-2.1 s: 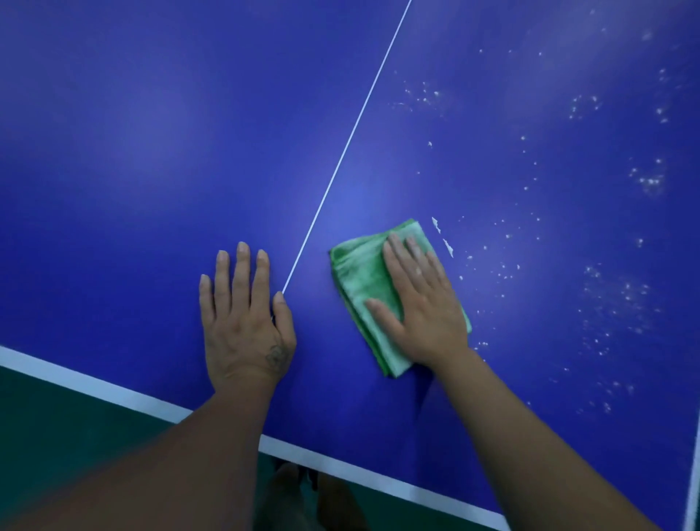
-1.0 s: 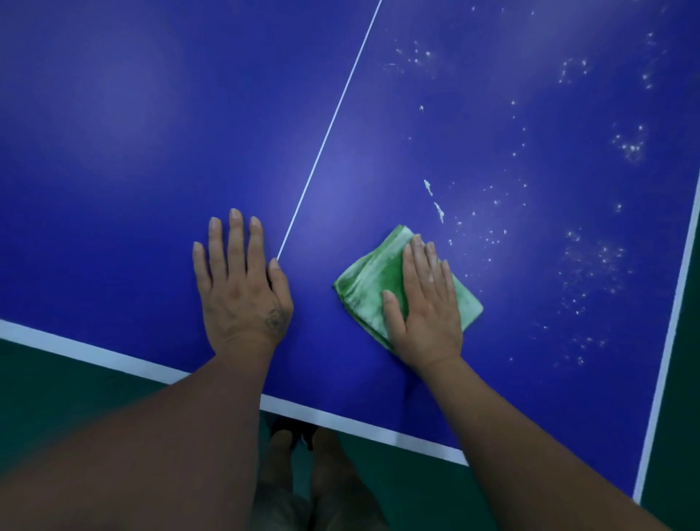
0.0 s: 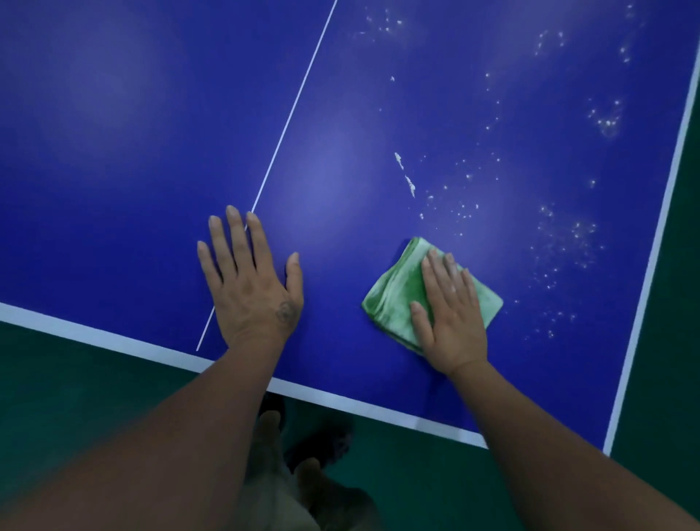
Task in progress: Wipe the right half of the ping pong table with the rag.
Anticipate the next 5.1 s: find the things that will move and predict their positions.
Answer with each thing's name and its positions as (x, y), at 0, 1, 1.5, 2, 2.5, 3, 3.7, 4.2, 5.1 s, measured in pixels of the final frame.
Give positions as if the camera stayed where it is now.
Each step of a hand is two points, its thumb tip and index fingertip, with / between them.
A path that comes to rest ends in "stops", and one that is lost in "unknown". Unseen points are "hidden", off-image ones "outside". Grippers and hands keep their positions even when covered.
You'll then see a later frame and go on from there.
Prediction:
folded green rag: (431, 302) (474, 364) (494, 335) (483, 301) (524, 353) (531, 331) (569, 296) (567, 356) (600, 337)
left hand: (287, 254)/(238, 218) (364, 301)/(314, 283) (378, 299)/(328, 282) (380, 299)/(331, 281) (379, 299)/(329, 281) (383, 301)/(334, 283) (413, 323)/(371, 307) stops
right hand: (419, 298)/(431, 257) (460, 367)/(468, 326) (476, 341)/(477, 299) (468, 304)/(478, 263) (506, 354)/(514, 314) (517, 331)/(526, 292) (555, 298)/(559, 260) (551, 358)/(563, 320) (584, 341)/(592, 302)

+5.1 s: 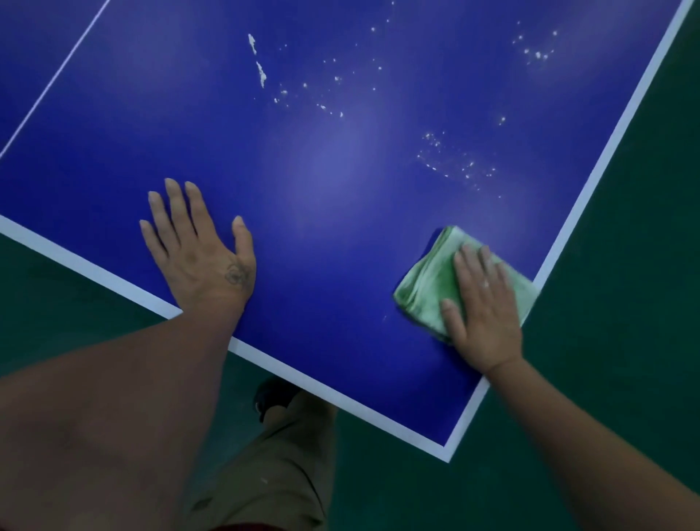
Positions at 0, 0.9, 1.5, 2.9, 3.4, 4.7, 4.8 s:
folded green rag: (466, 292) (380, 244) (314, 224) (446, 197) (469, 182) (254, 164) (254, 158)
left hand: (230, 219)/(176, 185) (225, 216)/(175, 185) (194, 222)/(164, 195) (260, 249)/(209, 248) stops
right hand: (449, 295)/(465, 251) (363, 258)/(364, 205) (311, 254)/(302, 196) (435, 223)/(424, 170) (457, 204)/(444, 156) (237, 194)/(210, 139) (239, 188)/(209, 133)

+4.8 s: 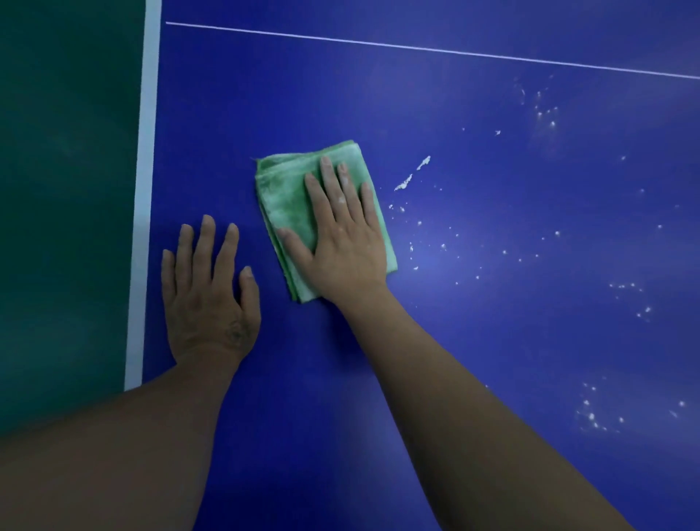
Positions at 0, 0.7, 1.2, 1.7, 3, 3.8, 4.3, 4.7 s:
folded green rag: (325, 219) (396, 168) (476, 127) (357, 244) (419, 259) (405, 392) (465, 459) (496, 394)
left hand: (241, 268)/(218, 224) (240, 267)/(219, 225) (239, 268)/(219, 225) (240, 267)/(219, 226) (245, 274)/(224, 231) (268, 438)/(235, 393) (263, 439)/(228, 393) (264, 432)/(231, 390)
right hand: (289, 222)/(322, 172) (362, 154)/(408, 124) (446, 109)/(492, 80) (322, 240)/(354, 194) (381, 250)/(417, 209) (366, 394)/(394, 346) (435, 460)/(446, 409) (465, 392)/(480, 342)

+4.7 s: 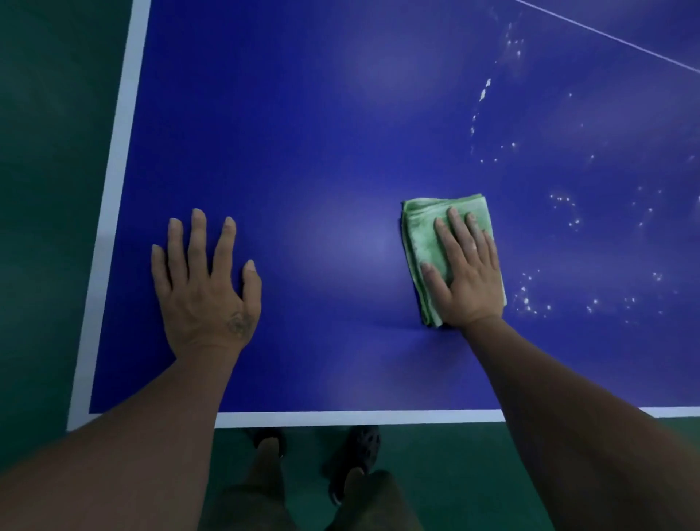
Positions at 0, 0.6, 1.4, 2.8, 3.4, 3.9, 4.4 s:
folded green rag: (453, 259) (460, 258) (495, 258) (477, 238) (484, 149) (481, 175) (430, 105)
left hand: (243, 261)/(215, 216) (277, 252)/(226, 221) (403, 195)/(370, 161) (385, 196)/(364, 164) stops
right hand: (427, 258)/(444, 215) (432, 261)/(450, 219) (471, 271)/(473, 228) (451, 238)/(463, 203) (463, 146)/(479, 111) (466, 193)/(467, 141) (412, 111)/(422, 57)

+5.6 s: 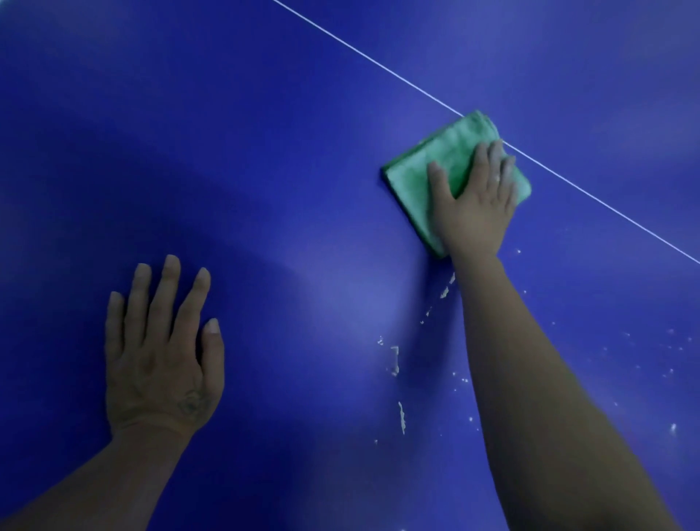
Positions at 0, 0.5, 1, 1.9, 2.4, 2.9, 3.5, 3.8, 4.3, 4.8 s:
folded green rag: (457, 184) (457, 225) (495, 193) (500, 237) (448, 288) (370, 325) (465, 239) (490, 330) (484, 353) (436, 489)
left hand: (207, 321)/(190, 271) (208, 322)/(189, 272) (211, 319)/(190, 267) (237, 314)/(189, 273) (234, 313)/(187, 271) (236, 313)/(189, 272) (236, 314)/(189, 273) (235, 316)/(188, 275) (234, 320)/(189, 278) (248, 333)/(190, 285)
right hand: (436, 165)/(488, 145) (434, 264)/(454, 192) (465, 206)/(505, 162) (463, 230)/(521, 214) (402, 297)/(461, 262) (339, 367)/(369, 292) (434, 259)/(470, 207) (456, 335)/(514, 312) (449, 348)/(507, 330) (400, 505)/(456, 453)

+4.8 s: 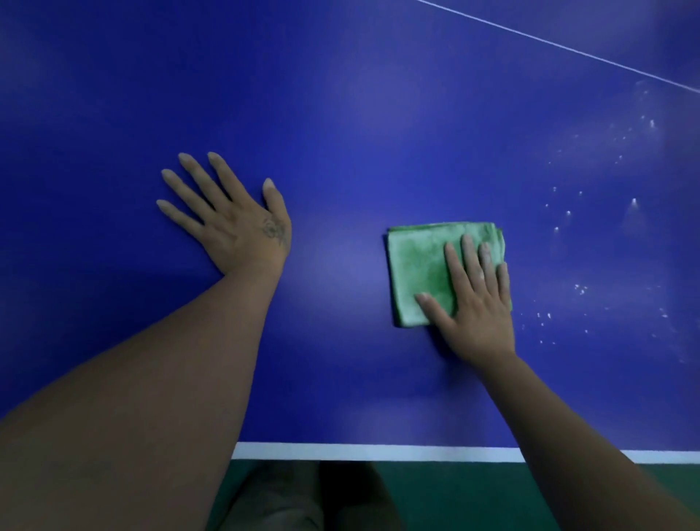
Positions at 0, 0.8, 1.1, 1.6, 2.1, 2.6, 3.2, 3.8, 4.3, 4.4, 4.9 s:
folded green rag: (448, 274) (396, 242) (468, 301) (452, 299) (473, 343) (535, 307) (537, 337) (547, 300) (536, 203) (534, 189) (545, 258)
left hand: (263, 184)/(205, 160) (286, 293)/(267, 253) (290, 292)/(269, 250) (293, 291)/(272, 249) (294, 294)/(271, 251) (300, 294)/(272, 252) (424, 247)/(388, 212) (424, 238)/(389, 206) stops
right hand: (424, 294)/(456, 246) (353, 240)/(379, 218) (445, 317)/(443, 289) (426, 305)/(447, 259) (478, 327)/(499, 303) (537, 295)/(554, 270) (531, 326)/(545, 290) (538, 294)/(540, 258) (530, 194)/(541, 162) (530, 179)/(544, 148) (537, 255)/(541, 221)

